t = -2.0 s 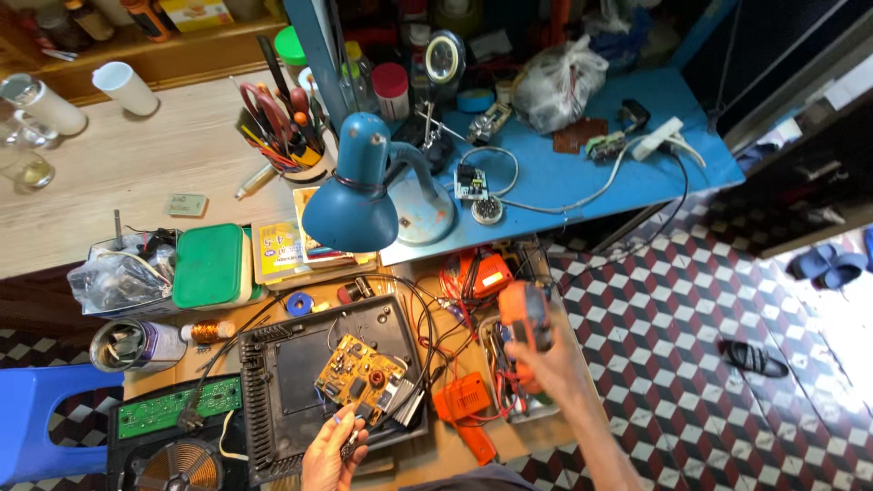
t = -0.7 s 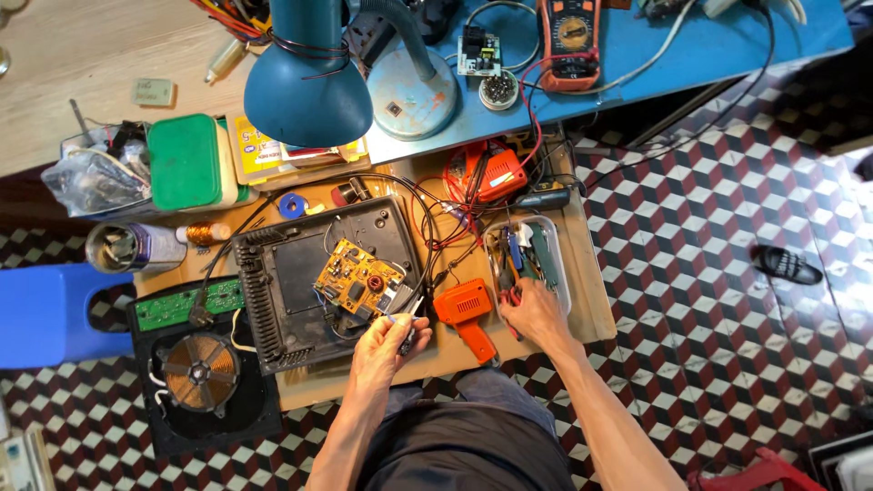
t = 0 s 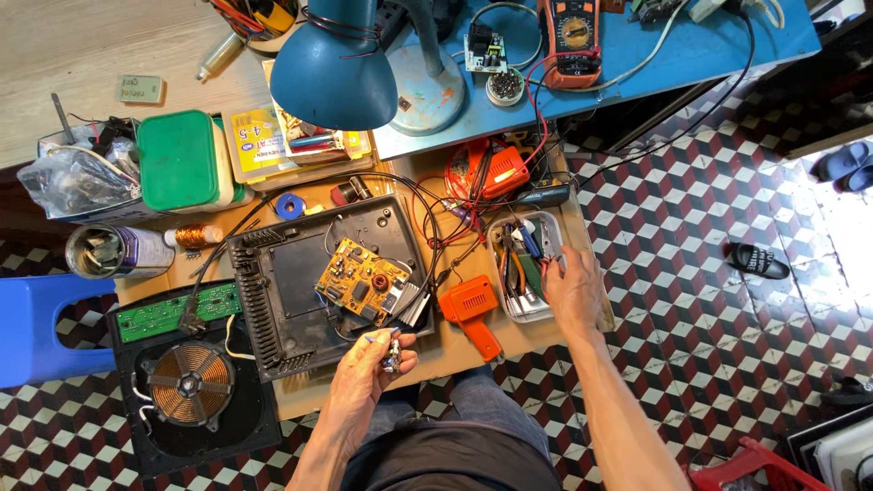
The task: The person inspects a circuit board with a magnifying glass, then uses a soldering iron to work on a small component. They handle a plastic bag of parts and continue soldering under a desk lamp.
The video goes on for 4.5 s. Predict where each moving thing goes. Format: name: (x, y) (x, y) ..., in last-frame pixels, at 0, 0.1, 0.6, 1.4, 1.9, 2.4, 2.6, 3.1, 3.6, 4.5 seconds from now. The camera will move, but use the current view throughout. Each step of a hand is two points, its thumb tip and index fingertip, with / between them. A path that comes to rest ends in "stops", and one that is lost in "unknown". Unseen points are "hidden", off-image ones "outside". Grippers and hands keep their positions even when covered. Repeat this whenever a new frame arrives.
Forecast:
small metal component with wires: (391, 353) (393, 357) (386, 354) (333, 322) (318, 255) (318, 201) (318, 189) (320, 187) (325, 190) (357, 197)
green utility knife: (529, 276) (529, 276) (501, 286) (446, 307) (413, 310) (396, 259) (416, 249) (433, 238) (397, 229) (376, 230)
red-handled pliers: (554, 259) (552, 261) (544, 269) (531, 282) stops
left hand: (380, 335)/(397, 336) (383, 336)/(400, 337) (377, 336)/(392, 332) (319, 303)/(346, 293) (313, 272)/(319, 234) (329, 206)/(317, 165) (329, 196)/(314, 151) (334, 191)/(320, 155) (336, 194)/(330, 161) (347, 201)/(330, 162)
right hand: (552, 264)/(561, 252) (531, 269)/(533, 262) (523, 287)/(527, 273) (460, 282)/(439, 283) (420, 302)/(419, 294) (412, 268)/(398, 270) (433, 261)/(424, 271) (443, 257)/(441, 244) (387, 233)/(398, 223) (387, 207)/(378, 200)

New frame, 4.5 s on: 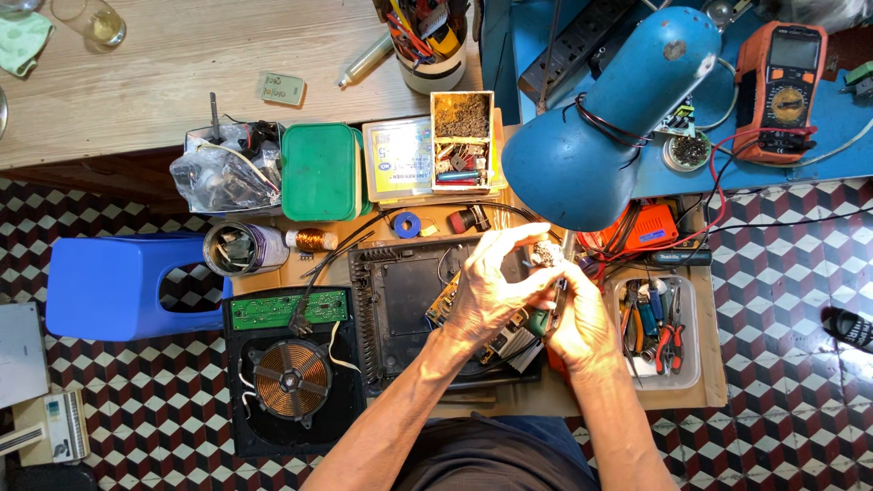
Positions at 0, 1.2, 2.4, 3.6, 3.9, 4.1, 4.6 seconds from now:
green utility knife: (554, 289) (572, 279) stops
left hand: (555, 272)/(542, 227) (534, 274)/(533, 236) (532, 275)/(532, 246) (529, 276)/(531, 250) stops

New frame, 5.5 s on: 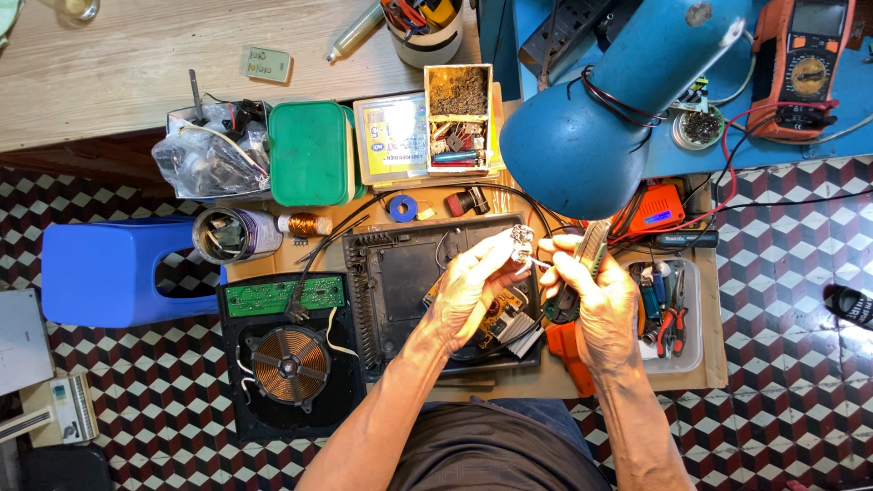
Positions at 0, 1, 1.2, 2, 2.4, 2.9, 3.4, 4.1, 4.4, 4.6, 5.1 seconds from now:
small metal component with wires: (522, 245) (526, 244) (530, 244) (539, 248) (542, 252) (535, 223) stops
left hand: (504, 248)/(522, 235) (506, 245)/(525, 234) (513, 246)/(530, 232) (525, 250)/(530, 236) (523, 237)/(534, 236) (510, 215)/(519, 206) (528, 237)/(530, 204) (530, 243)/(532, 211) stops
right hand: (563, 259)/(558, 240) (564, 262)/(554, 243) (561, 261)/(553, 244) (557, 252)/(551, 250) (553, 237)/(547, 239) (556, 232)/(554, 234) (569, 226)/(564, 226) stops

